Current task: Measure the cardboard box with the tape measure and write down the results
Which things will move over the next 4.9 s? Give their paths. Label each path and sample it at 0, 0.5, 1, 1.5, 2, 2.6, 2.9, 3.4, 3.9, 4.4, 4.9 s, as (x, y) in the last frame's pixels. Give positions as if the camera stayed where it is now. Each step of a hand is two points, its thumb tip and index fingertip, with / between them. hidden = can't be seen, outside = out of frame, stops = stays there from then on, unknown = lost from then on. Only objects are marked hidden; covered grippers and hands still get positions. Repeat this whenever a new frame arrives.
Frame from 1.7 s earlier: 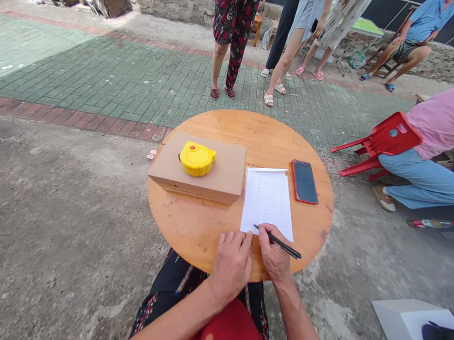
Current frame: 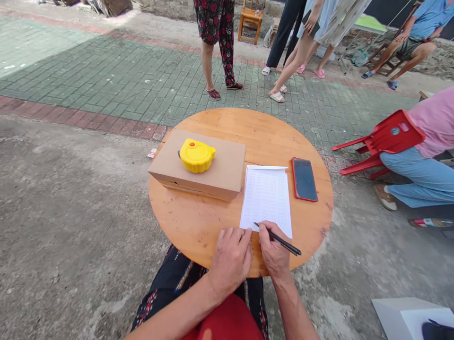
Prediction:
black pen: (278, 239) (287, 241) (286, 238) (282, 237) (283, 237) (287, 238) (285, 238) (291, 242) (293, 240) (289, 237) (286, 237)

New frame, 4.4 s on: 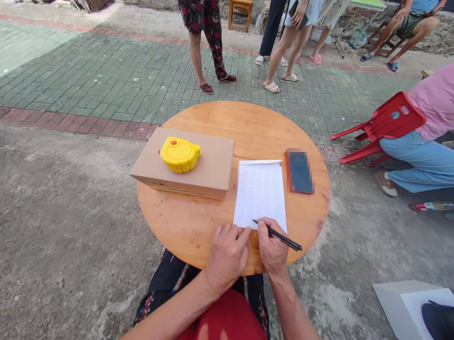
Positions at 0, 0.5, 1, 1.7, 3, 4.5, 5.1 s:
yellow tape measure: (179, 155) (179, 155) (179, 155) (179, 155) (179, 155) (280, 283) outside
black pen: (278, 235) (275, 235) (287, 246) (253, 253) stops
left hand: (243, 241)/(251, 228) (242, 241)/(250, 229) (244, 239)/(251, 230) (242, 240)/(249, 234) (130, 184)/(130, 169) (107, 281)/(112, 258) outside
right hand: (262, 221)/(257, 224) (262, 222)/(257, 225) (272, 221)/(270, 215) (293, 231)/(285, 217) (216, 195)/(221, 171) (304, 311)/(275, 266) outside/(190, 320)

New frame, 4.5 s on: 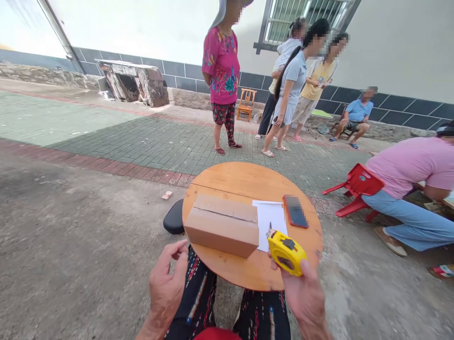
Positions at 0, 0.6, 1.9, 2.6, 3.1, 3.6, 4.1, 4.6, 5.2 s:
yellow tape measure: (287, 253) (247, 297) (276, 214) (277, 215) (282, 229) (232, 274) (242, 238) (240, 243) (238, 260)
left hand: (189, 254)/(188, 244) (229, 295)/(222, 301) (195, 202)/(188, 207) (199, 201)/(191, 206) (202, 194)/(197, 200) (234, 194)/(232, 198) (228, 190)/(227, 195) stops
right hand: (298, 257)/(283, 243) (255, 326)/(238, 279) (271, 216)/(273, 212) (272, 217)/(273, 213) (272, 234)/(275, 225) (217, 287)/(224, 262) (234, 248)/(235, 234) (228, 246)/(238, 225) (229, 276)/(233, 240)

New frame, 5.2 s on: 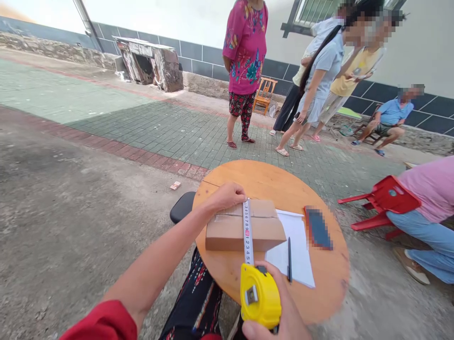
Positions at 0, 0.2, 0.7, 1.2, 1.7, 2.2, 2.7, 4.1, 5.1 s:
yellow tape measure: (260, 296) (258, 294) (259, 292) (283, 321) (289, 319) (270, 252) (257, 233) (267, 294) (259, 260)
brown cardboard box: (244, 227) (244, 227) (244, 227) (243, 223) (239, 196) (242, 209) stops
left hand: (245, 199)/(242, 203) (245, 199)/(242, 203) (246, 198)/(243, 203) (238, 243)/(246, 235) (238, 177)/(243, 180) (228, 201)/(234, 199) (226, 249)/(234, 243) (221, 226)/(223, 221) (222, 292)/(226, 281)
right hand: (250, 322)/(253, 266) (248, 328)/(251, 262) (244, 329)/(246, 263) outside/(268, 280) (281, 317)/(275, 283) (261, 273)/(258, 233) (244, 246)/(246, 223) (260, 337)/(249, 261) (261, 279)/(255, 247)

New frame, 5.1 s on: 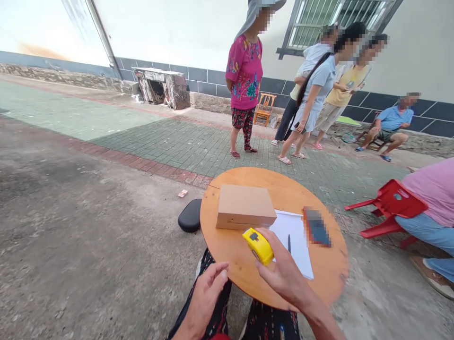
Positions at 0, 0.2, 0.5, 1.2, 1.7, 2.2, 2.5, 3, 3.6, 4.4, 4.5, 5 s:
yellow tape measure: (258, 246) (246, 203) (236, 196) stops
black pen: (289, 246) (289, 246) (289, 246) (290, 252) (327, 260) (345, 322) (334, 290) (314, 271) stops
left hand: (227, 270)/(231, 266) (229, 285)/(232, 284) (225, 280)/(231, 282) (240, 288)/(241, 289) (250, 294)/(253, 295) (275, 290)/(284, 291) (281, 281)/(288, 280) (280, 276)/(286, 267) stops
right hand: (260, 260)/(254, 232) (247, 218)/(243, 197) (236, 203)/(234, 190) (297, 257)/(287, 256) (320, 262)/(312, 253) (330, 306)/(326, 305) (317, 278)/(311, 275) (296, 259)/(292, 261) stops

